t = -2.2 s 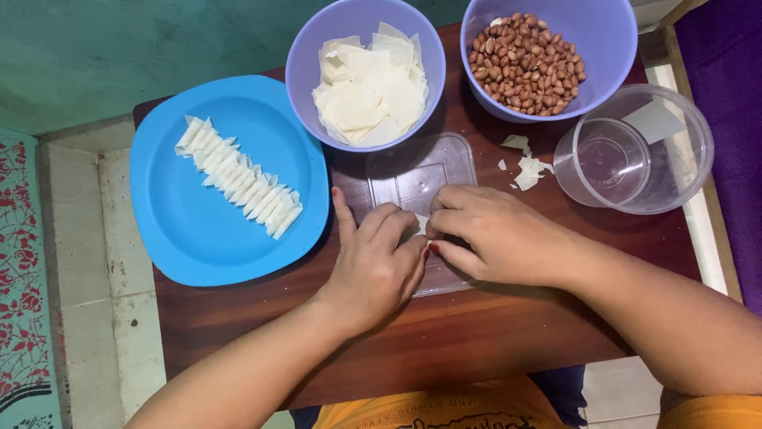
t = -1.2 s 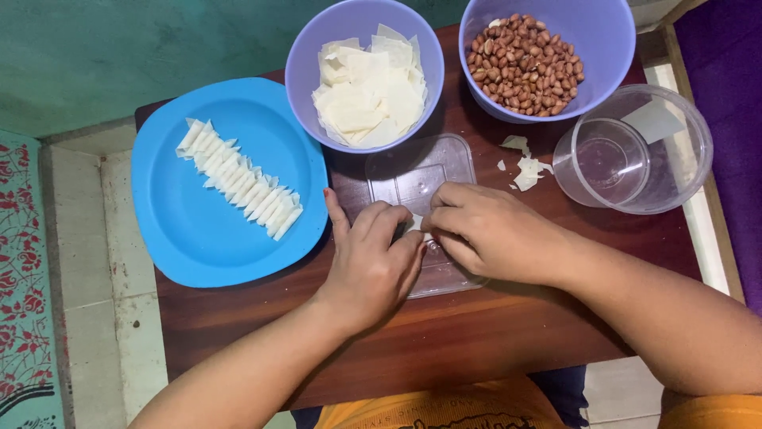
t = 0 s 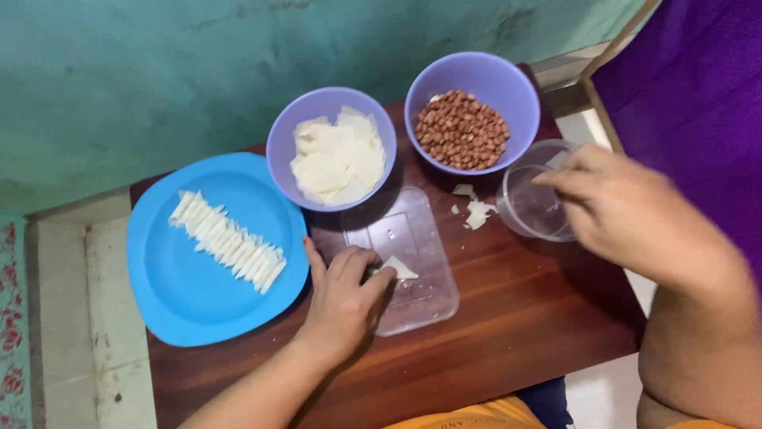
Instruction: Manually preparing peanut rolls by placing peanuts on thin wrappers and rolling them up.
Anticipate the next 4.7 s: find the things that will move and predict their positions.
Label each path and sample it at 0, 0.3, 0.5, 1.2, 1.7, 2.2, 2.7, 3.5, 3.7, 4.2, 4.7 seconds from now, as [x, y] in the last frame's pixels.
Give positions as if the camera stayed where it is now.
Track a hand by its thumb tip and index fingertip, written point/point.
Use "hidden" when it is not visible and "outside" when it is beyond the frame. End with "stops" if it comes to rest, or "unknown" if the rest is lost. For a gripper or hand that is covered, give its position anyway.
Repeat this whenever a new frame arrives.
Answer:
thin white pastry wrapper: [399, 271] [397, 271] [396, 270] [397, 267] [394, 269] [391, 274] [399, 273] [404, 261] [406, 259] [405, 249] [410, 246]
left hand: [387, 288]/[390, 269] [389, 288]/[392, 271] [388, 288]/[392, 271] [388, 285]/[391, 267] [387, 292]/[390, 268] [382, 294]/[384, 268] [421, 317]/[386, 264] [438, 313]/[387, 252] [442, 304]/[388, 244] [440, 295]/[387, 232] [442, 288]/[391, 220]
right hand: [582, 193]/[548, 181] [549, 202]/[526, 185] [541, 198]/[520, 186] [551, 194]/[527, 179] [432, 265]/[405, 257] [420, 272]/[392, 260] [434, 250]/[406, 244] [430, 238]/[408, 234] [429, 241]/[408, 230] [422, 253]/[402, 220] [426, 245]/[409, 206]

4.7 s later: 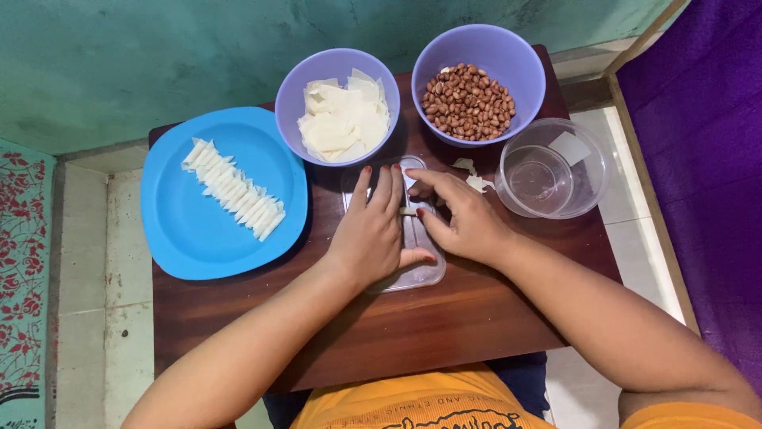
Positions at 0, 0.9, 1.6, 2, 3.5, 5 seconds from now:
thin white pastry wrapper: [407, 212] [407, 212] [385, 234] [381, 248] [385, 245] [378, 239]
left hand: [434, 257]/[393, 188] [403, 214]/[400, 210] [375, 237]/[381, 207] [374, 251]/[374, 203] [373, 255]/[374, 212] [373, 245]/[378, 233]
right hand: [421, 212]/[408, 171] [416, 217]/[404, 178] [388, 250]/[376, 225] [376, 252]/[369, 241] [375, 260]/[372, 232] [386, 235]/[380, 247]

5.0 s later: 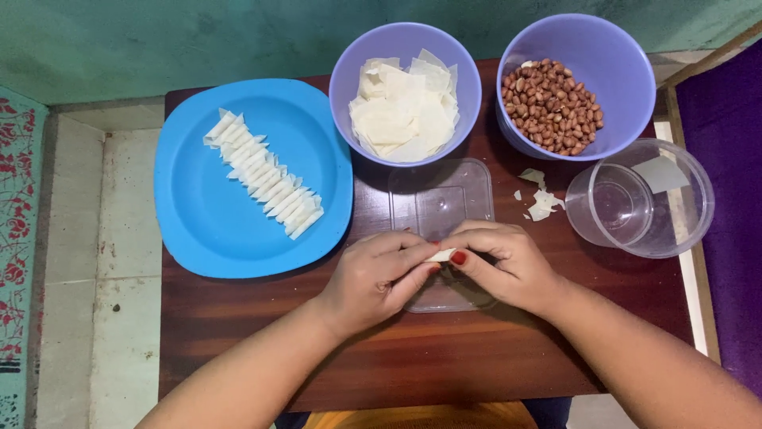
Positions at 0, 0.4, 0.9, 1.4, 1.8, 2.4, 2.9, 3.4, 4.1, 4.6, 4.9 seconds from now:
thin white pastry wrapper: [442, 255] [444, 256] [442, 253] [441, 251] [291, 202] [315, 215] [311, 215] [315, 214] [320, 225] stops
left hand: [436, 262]/[445, 249] [433, 264]/[440, 249] [434, 266]/[438, 243] [427, 255]/[435, 244] [285, 215]/[291, 202] [310, 226]/[310, 219] [301, 224]/[306, 214] [306, 222]/[310, 216] [359, 122]/[365, 123] [419, 76]/[404, 77] [419, 86]/[406, 80]
right hand: [451, 251]/[439, 263] [447, 261]/[438, 262] [445, 253]/[442, 266] [473, 230]/[446, 246] [475, 227]/[448, 245] [468, 236]/[446, 251] [469, 238]/[446, 253] [465, 240]/[447, 253] [481, 232]/[459, 228] [477, 232]/[463, 247] [467, 237]/[464, 253]

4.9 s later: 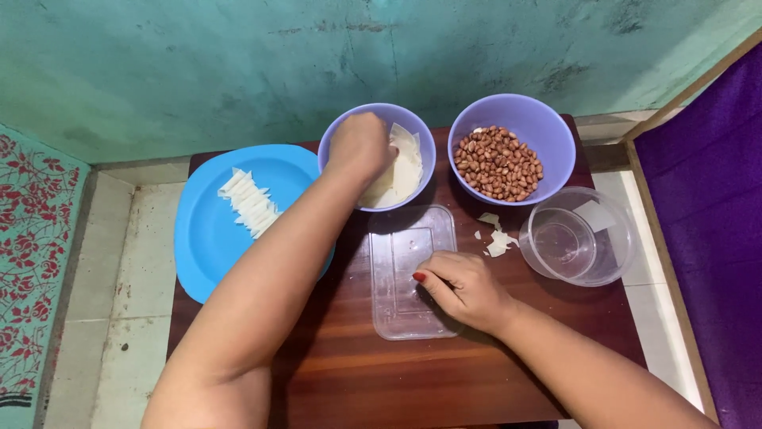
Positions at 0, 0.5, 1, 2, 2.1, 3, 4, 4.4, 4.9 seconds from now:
thin white pastry wrapper: hidden hidden [373, 146] [360, 169] [381, 202] [418, 279] [411, 275] [411, 272] [419, 273]
left hand: [392, 148]/[382, 143] [381, 145]/[380, 149] [355, 135]/[350, 132] [366, 147]/[360, 131] [377, 172]/[374, 153] [398, 275]/[413, 267] [398, 307]/[403, 284] [401, 307]/[408, 283] [405, 308]/[411, 287]
right hand: [418, 268]/[419, 283] [419, 269]/[418, 284] [420, 267]/[423, 282] [427, 263]/[425, 274] [427, 267]/[423, 263] [443, 269]/[426, 278] [424, 275]/[412, 261] [426, 278]/[420, 262] [567, 191]/[561, 173]

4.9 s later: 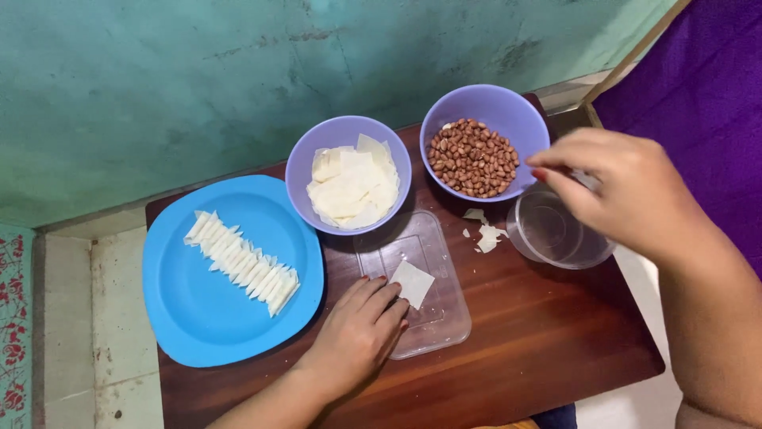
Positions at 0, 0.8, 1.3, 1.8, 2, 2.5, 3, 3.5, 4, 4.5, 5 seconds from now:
thin white pastry wrapper: [412, 284] [410, 288] [408, 288] [399, 288] [398, 289] stops
right hand: [546, 175]/[537, 158] [489, 147]/[479, 135] [485, 147]/[474, 137] [427, 296]/[416, 293] [418, 300]/[406, 301] [406, 302]/[405, 305] [405, 308]/[401, 304] [409, 306]/[405, 306] stops

